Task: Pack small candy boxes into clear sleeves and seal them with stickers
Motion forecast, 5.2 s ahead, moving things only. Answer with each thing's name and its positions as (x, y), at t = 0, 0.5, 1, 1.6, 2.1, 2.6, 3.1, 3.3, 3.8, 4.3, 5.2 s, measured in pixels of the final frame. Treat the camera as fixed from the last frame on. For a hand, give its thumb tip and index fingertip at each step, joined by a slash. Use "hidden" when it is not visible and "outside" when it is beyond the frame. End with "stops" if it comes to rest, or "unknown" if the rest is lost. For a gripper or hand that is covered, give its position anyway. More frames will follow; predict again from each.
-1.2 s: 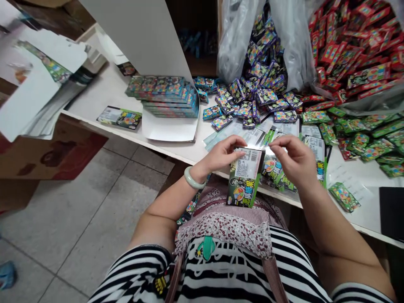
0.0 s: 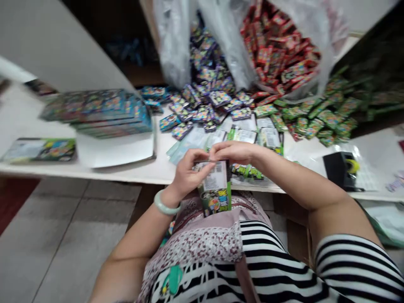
clear sleeve with green and black printed card: (215, 185) (190, 156) (199, 148) (208, 153) (205, 151) (207, 158) (213, 156) (214, 155) (207, 150) stops
green candy box: hidden hidden (321, 126) (263, 142) (253, 145) (237, 161) (236, 154) hidden hidden hidden hidden
left hand: (216, 164)/(208, 157) (171, 137)/(166, 131) (183, 143)/(176, 138) (207, 163)/(205, 142) (206, 167)/(207, 135) (208, 173)/(208, 140) (212, 176)/(212, 142) (214, 172)/(211, 140) (211, 168)/(204, 135) stops
right hand: (205, 161)/(211, 160) (304, 123)/(304, 121) (315, 128)/(314, 128) (274, 145)/(266, 140) (251, 157)/(251, 131) (239, 172)/(226, 157) (235, 167)/(225, 144) (230, 163)/(230, 134) (244, 110)/(242, 107) (247, 112)/(245, 112) (263, 128)/(263, 127)

